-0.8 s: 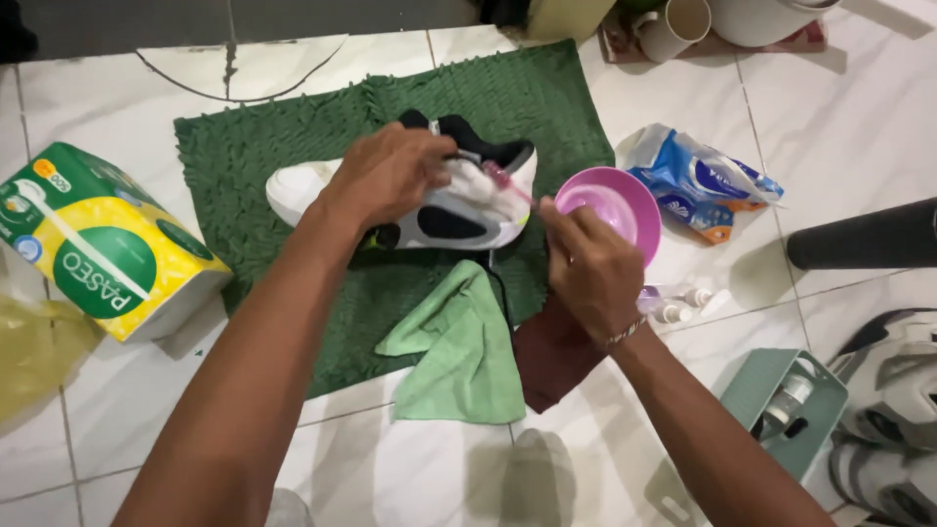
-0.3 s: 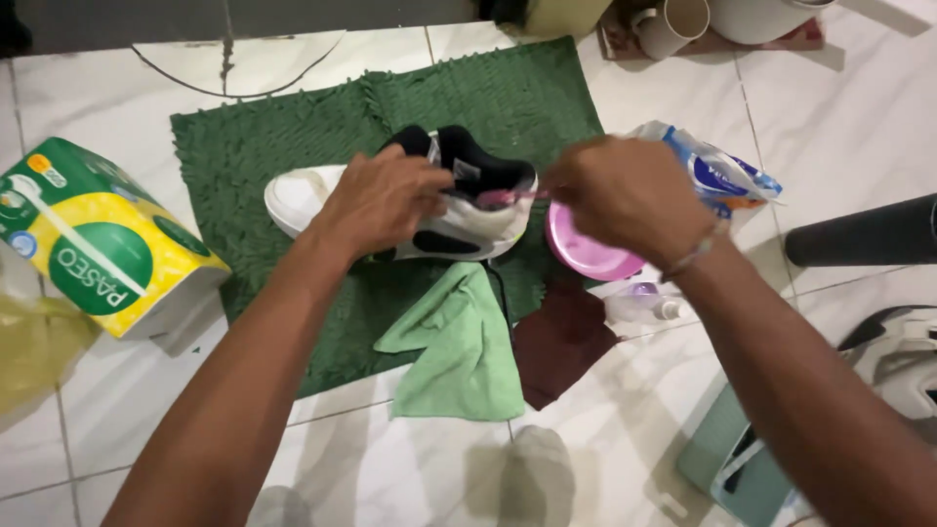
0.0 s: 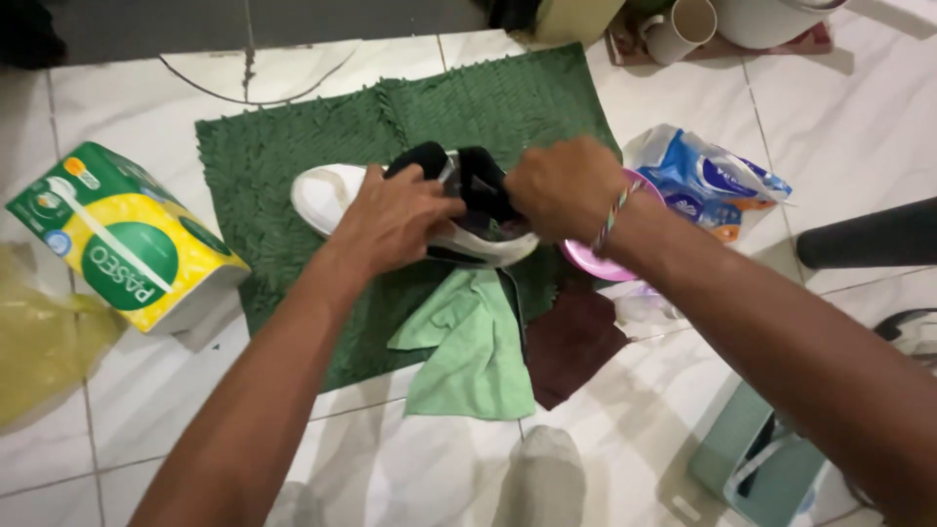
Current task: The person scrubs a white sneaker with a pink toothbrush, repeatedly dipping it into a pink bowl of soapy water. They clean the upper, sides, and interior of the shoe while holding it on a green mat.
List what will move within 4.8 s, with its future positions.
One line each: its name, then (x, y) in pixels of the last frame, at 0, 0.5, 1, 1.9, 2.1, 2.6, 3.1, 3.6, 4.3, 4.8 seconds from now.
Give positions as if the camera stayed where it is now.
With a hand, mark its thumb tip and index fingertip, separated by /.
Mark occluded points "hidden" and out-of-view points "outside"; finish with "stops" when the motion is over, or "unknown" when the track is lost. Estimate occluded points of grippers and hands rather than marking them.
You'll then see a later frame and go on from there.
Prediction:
pink toothbrush: (540, 197) (538, 191) (511, 205) (528, 189) (523, 172) (516, 187) (530, 186) (532, 215) (550, 178) (508, 218)
left hand: (442, 234)/(458, 213) (427, 206)/(451, 199) (448, 229)/(450, 228) (449, 227)/(445, 225) (453, 229)/(450, 227) (458, 232)/(457, 229) (405, 236)/(419, 182) (432, 195)/(421, 167) (464, 194)/(474, 168) (452, 199)/(462, 165)
right hand: (539, 193)/(550, 186) (593, 187)/(576, 178) (569, 201)/(539, 194) (583, 177)/(568, 170) (565, 180)/(551, 174) (571, 177)/(540, 175) (581, 186)/(566, 180) (558, 226)/(555, 215) (557, 186)/(562, 203) (523, 229)/(502, 219)

